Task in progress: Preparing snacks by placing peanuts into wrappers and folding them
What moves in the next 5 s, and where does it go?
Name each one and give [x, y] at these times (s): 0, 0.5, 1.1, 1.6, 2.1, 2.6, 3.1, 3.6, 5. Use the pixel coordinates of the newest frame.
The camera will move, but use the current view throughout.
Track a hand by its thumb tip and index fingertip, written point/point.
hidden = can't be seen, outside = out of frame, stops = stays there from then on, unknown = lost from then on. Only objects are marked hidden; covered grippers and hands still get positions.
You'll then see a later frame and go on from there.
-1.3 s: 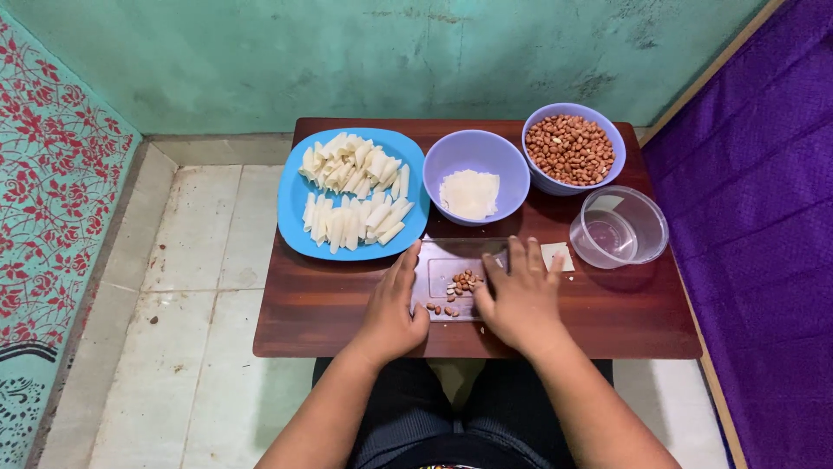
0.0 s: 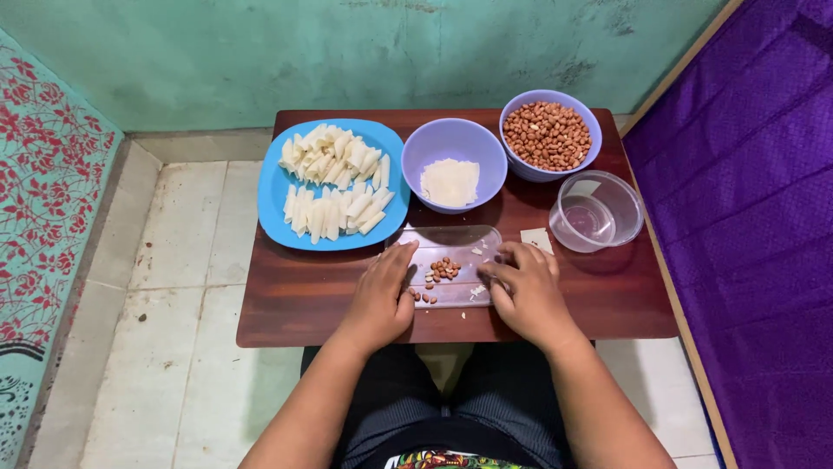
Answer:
left hand: [404, 295]/[417, 244] [404, 292]/[420, 246] [405, 295]/[423, 279] [406, 294]/[421, 267] [406, 293]/[417, 259] stops
right hand: [494, 286]/[482, 273] [462, 306]/[450, 291] [464, 292]/[447, 275] [458, 293]/[443, 279] [452, 292]/[441, 279] [448, 292]/[428, 274] [451, 298]/[433, 289] [447, 295]/[432, 275] [448, 298]/[430, 282]

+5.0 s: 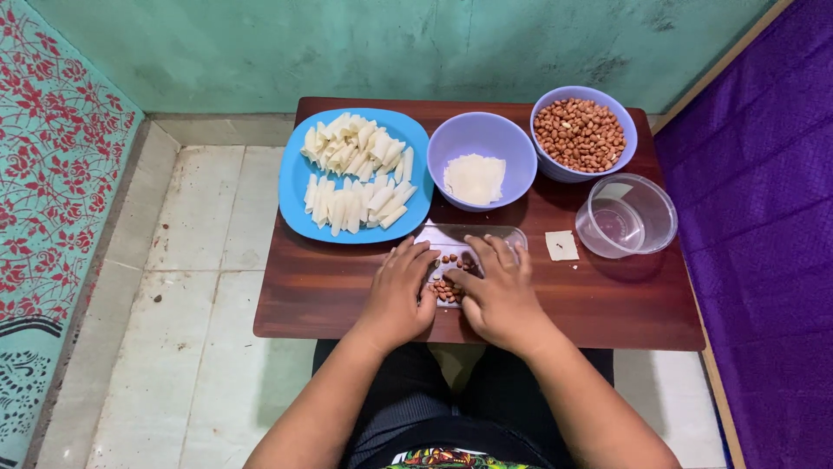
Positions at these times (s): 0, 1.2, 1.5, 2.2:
right hand: [469, 299]/[451, 281] [480, 289]/[466, 263] [497, 288]/[480, 268] [474, 298]/[461, 262]

